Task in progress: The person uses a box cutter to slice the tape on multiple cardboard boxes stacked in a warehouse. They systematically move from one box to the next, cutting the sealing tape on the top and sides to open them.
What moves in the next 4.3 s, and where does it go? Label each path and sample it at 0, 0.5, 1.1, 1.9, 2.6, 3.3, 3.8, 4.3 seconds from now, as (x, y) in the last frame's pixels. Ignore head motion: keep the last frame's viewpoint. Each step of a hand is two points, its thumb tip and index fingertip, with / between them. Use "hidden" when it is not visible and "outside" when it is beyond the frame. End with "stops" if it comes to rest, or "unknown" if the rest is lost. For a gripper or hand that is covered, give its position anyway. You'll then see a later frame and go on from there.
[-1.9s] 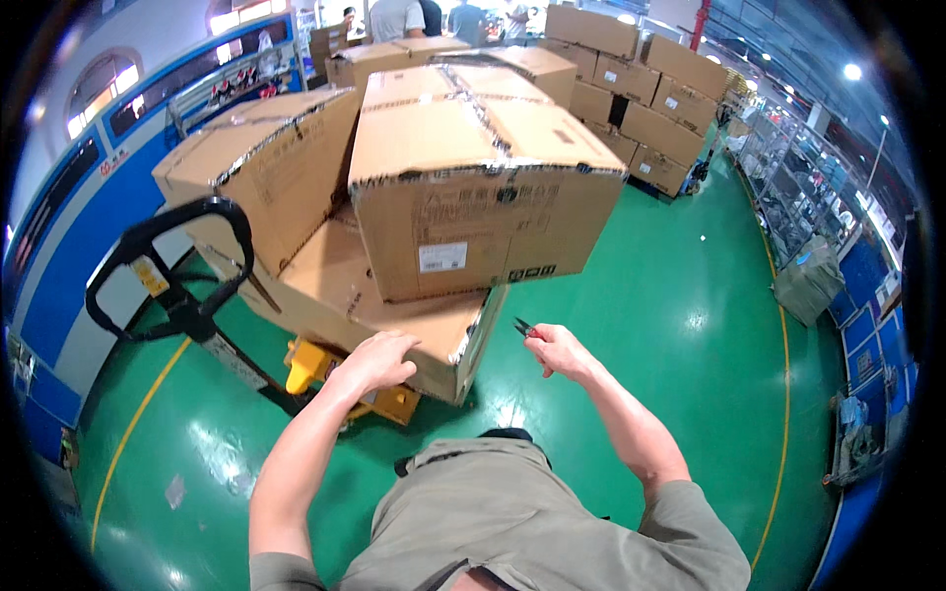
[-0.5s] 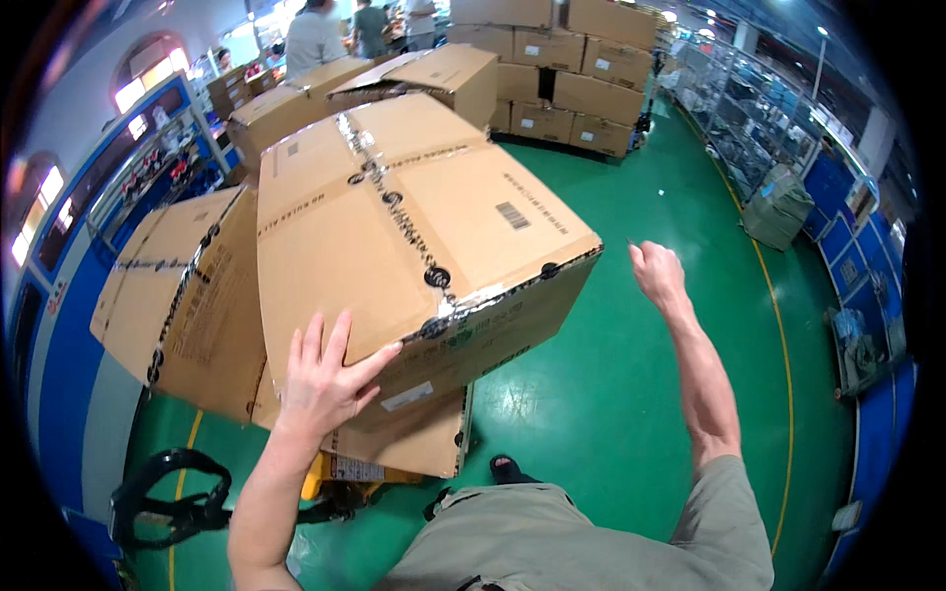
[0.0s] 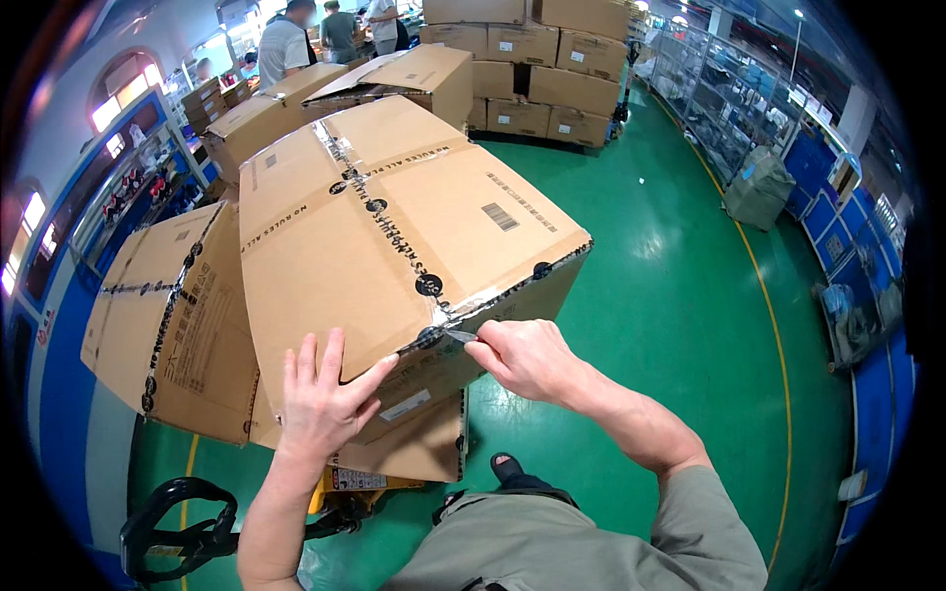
red-handled snips: (466, 338) (560, 269) (547, 274) (515, 424) (547, 356) (471, 325) (432, 327) (430, 265)
large taped cardboard box: (406, 244) (406, 244) (406, 244) (406, 244) (398, 245) (412, 271) (386, 261) (393, 256)
left hand: (369, 401)/(392, 358) (365, 400)/(390, 360) (363, 407)/(387, 361) (375, 374)/(365, 328) (443, 284)/(430, 281) (364, 217)/(336, 230) (122, 231)/(139, 260) (223, 228)/(255, 219)
right hand: (474, 347)/(495, 349) (553, 268)/(564, 273) (556, 282)/(581, 278) (536, 402)/(542, 399) (552, 370)/(559, 364) (470, 343)/(484, 347) (418, 350)/(442, 343) (458, 257)/(468, 240)

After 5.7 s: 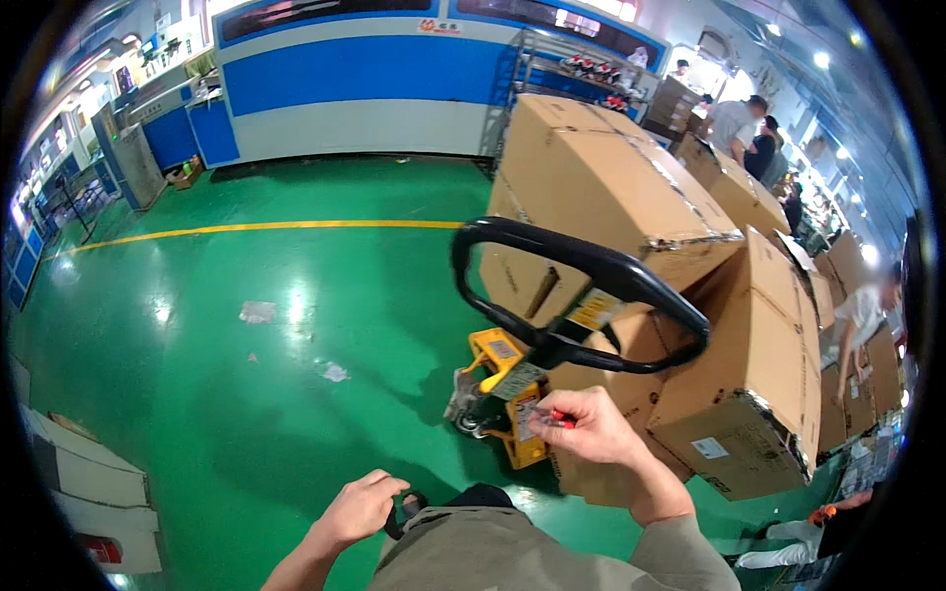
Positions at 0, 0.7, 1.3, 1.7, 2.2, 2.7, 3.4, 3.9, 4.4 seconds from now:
red-handled snips: (554, 418) (666, 176) (676, 254) (673, 290) (685, 339) (563, 182) (510, 145) (506, 101) (506, 132)
large taped cardboard box: (606, 192) (606, 192) (606, 192) (612, 194) (610, 199) (599, 215) (590, 188) (589, 126) (587, 122)
left hand: (389, 499)/(405, 485) (368, 248)/(384, 226) (509, 113)/(522, 100) (517, 131)/(534, 111) (494, 120)/(516, 109) (493, 127)/(502, 131) (547, 140)/(552, 148) (589, 133)/(600, 142) (607, 132)/(633, 135)
right hand: (538, 431)/(539, 420) (651, 183)/(648, 194) (674, 246)/(678, 262) (679, 281)/(686, 292) (676, 331)/(682, 353) (559, 181)/(569, 193) (516, 148)/(521, 157) (509, 97)/(509, 102) (508, 130)/(506, 135)

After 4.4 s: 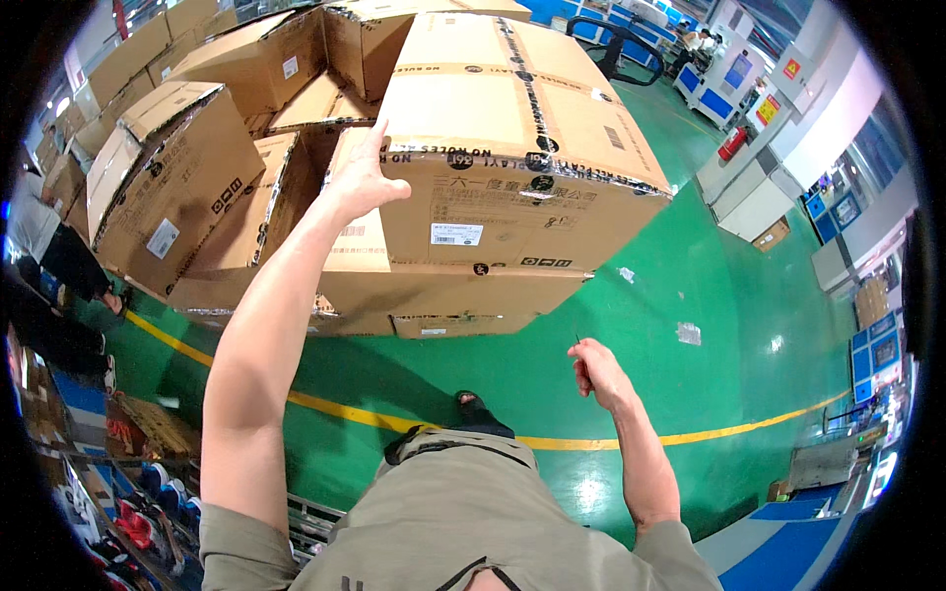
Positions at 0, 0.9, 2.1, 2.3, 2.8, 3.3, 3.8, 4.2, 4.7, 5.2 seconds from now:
red-handled snips: (578, 347) (450, 211) (429, 212) (413, 213) (670, 214) (701, 173) (647, 164) (502, 297) (458, 130) (325, 173)
large taped cardboard box: (510, 148) (524, 134) (517, 139) (515, 147) (562, 127) (577, 101) (515, 123) (504, 125) (495, 116) (471, 118)
left hand: (399, 187)/(381, 119) (413, 251)/(381, 186) (411, 309)/(397, 262) (410, 312)/(411, 282) (467, 238)/(474, 189) (512, 179)/(491, 180) (464, 194)/(450, 183) (328, 157)/(329, 153) (362, 212)/(356, 197) (346, 228)/(336, 224)
right hand: (577, 345)/(572, 352) (455, 224)/(468, 232) (422, 221)/(439, 230) (409, 227)/(422, 233) (674, 216)/(672, 224) (697, 179)/(689, 182) (641, 172)/(633, 169) (500, 301)/(505, 274) (477, 136)/(469, 130) (340, 156)/(338, 154)

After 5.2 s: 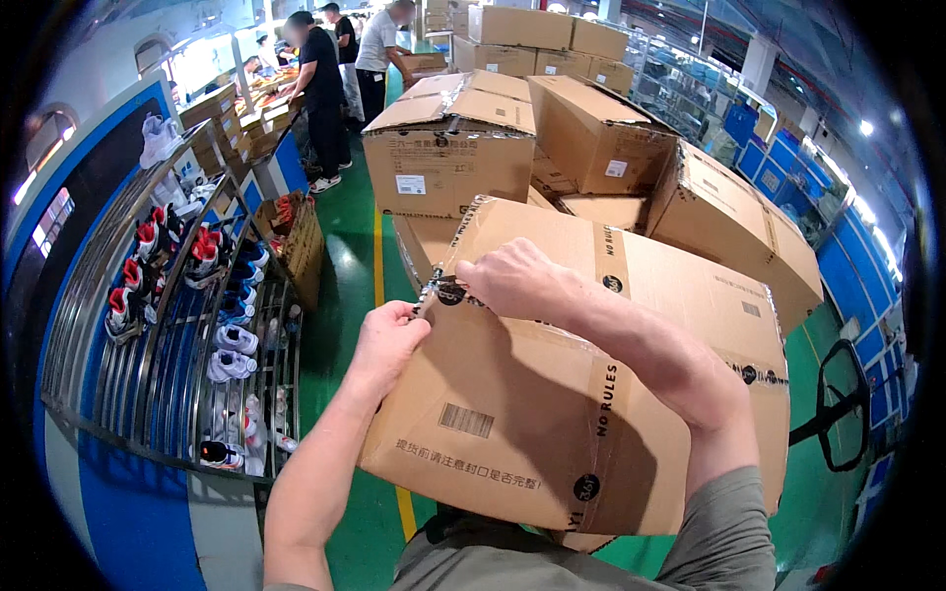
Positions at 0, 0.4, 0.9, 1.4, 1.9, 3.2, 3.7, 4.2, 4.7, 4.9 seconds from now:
red-handled snips: (457, 281) (465, 284) (527, 310) (463, 283) (511, 307) (814, 378) (477, 281) (426, 280) (606, 304) (685, 320)
large taped cardboard box: (584, 362) (564, 357) (576, 364) (570, 357) (575, 364) (610, 378) (607, 372) (594, 368) (611, 371) (628, 379)
left hand: (426, 326)/(430, 317) (429, 326)/(434, 316) (426, 322)/(434, 313) (418, 326)/(427, 315) (419, 319)/(427, 312) (398, 298)/(396, 310) (419, 309)/(416, 310) (409, 306)/(407, 308) (433, 292)/(420, 282) (448, 301)/(427, 291)
right hand: (479, 282)/(483, 278) (491, 287)/(493, 282) (555, 310)/(555, 302) (483, 286)/(486, 284) (539, 313)/(541, 307) (812, 387)/(818, 383) (497, 288)/(498, 283) (446, 285)/(460, 290) (628, 311)/(642, 314) (697, 331)/(705, 332)

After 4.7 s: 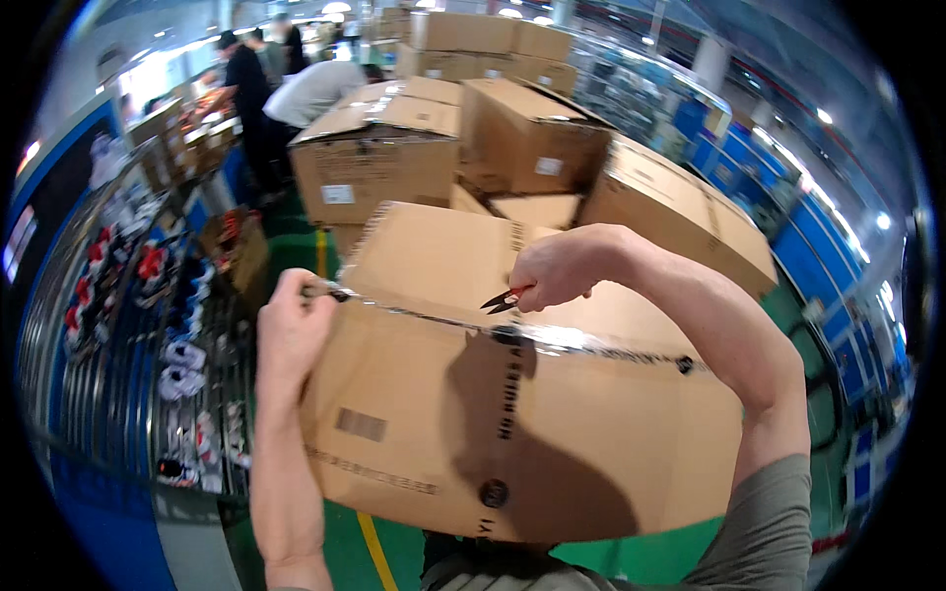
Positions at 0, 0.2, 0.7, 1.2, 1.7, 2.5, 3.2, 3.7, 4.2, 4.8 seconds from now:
red-handled snips: (504, 300) (599, 312) (695, 336) (682, 355) (696, 366) (704, 373) (718, 385) (723, 379) (722, 389) (714, 389)
large taped cardboard box: (517, 369) (547, 378) (606, 388) (625, 381) (632, 378) (669, 381) (666, 388) (668, 383) (671, 375) (671, 373)
left hand: (326, 296)/(317, 288) (347, 305)/(329, 296) (604, 353)/(579, 357) (624, 348)/(602, 358) (627, 344)/(607, 355) (679, 361)/(664, 367) (700, 368)/(662, 366) (704, 389)/(672, 370) (681, 396)/(659, 370) (661, 383)/(664, 360)
right hand: (527, 305)/(547, 308) (613, 323)/(625, 323) (706, 340)/(707, 341) (693, 360)/(690, 358) (706, 369)/(705, 368) (714, 381)/(705, 386) (716, 389)/(716, 402) (725, 373)/(723, 385) (725, 395)/(721, 406) (720, 394)/(711, 404)

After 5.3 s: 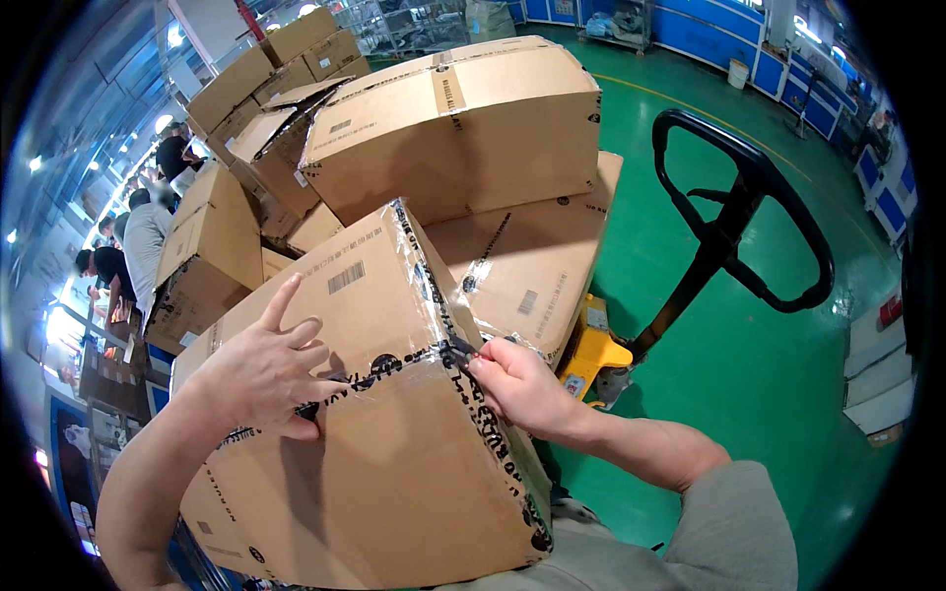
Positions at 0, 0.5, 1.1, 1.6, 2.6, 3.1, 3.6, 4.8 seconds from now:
red-handled snips: (463, 353) (462, 338) (467, 343) (436, 283) (597, 373) hidden hidden hidden
large taped cardboard box: (362, 399) (353, 395) (357, 396) (312, 404) (263, 464) (292, 436) (252, 414) (213, 376)
left hand: (318, 434)/(326, 391) (328, 432)/(333, 388) (328, 430)/(328, 389) (184, 255)/(188, 215) (230, 544)/(216, 522) (232, 534)/(216, 506) (203, 460)/(197, 435) (226, 462)/(207, 410)
right hand: (472, 359)/(475, 375) (471, 343)/(469, 357) (476, 347)/(474, 363) (436, 299)/(442, 303) (587, 387)/(581, 391) (654, 322)/(654, 323) (543, 439)/(580, 402) (242, 461)/(246, 452)

